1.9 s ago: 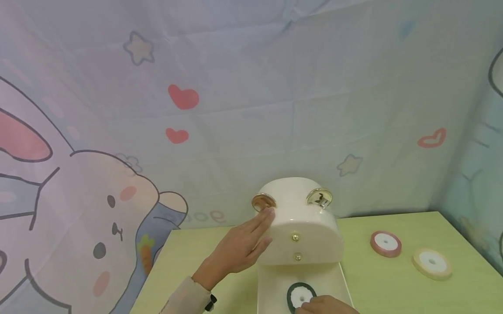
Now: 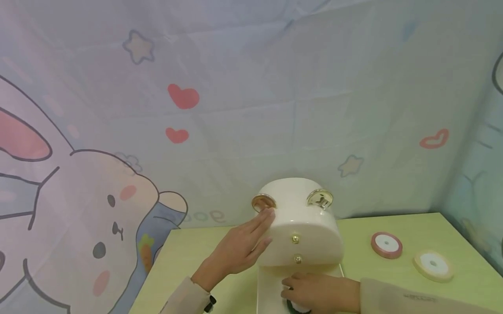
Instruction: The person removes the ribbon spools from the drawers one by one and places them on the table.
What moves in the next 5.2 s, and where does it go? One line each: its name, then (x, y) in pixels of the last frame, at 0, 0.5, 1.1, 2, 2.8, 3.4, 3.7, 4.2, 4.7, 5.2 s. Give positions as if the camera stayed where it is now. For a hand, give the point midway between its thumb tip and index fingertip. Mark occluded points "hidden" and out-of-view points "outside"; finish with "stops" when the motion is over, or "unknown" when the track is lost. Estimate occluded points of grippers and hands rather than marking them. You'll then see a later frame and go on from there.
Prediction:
dark green ribbon spool: (300, 303) (301, 302) (302, 303) (300, 304) (308, 303) (323, 288) (338, 291) (379, 277) (388, 280) (390, 276)
right hand: (289, 295) (286, 298) (292, 300) (293, 303) (301, 301) (314, 288) (328, 289) (362, 272) (370, 275) (371, 269)

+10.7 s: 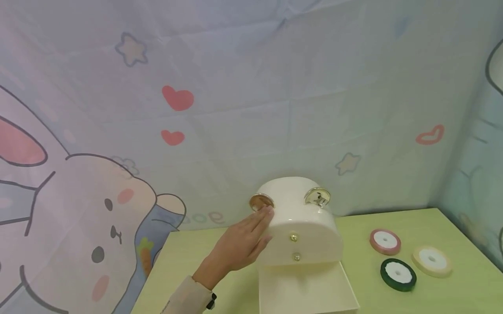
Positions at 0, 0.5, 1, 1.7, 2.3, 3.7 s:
white plastic organizer drawer: hidden hidden (303, 282) (301, 276) (300, 272) (300, 269)

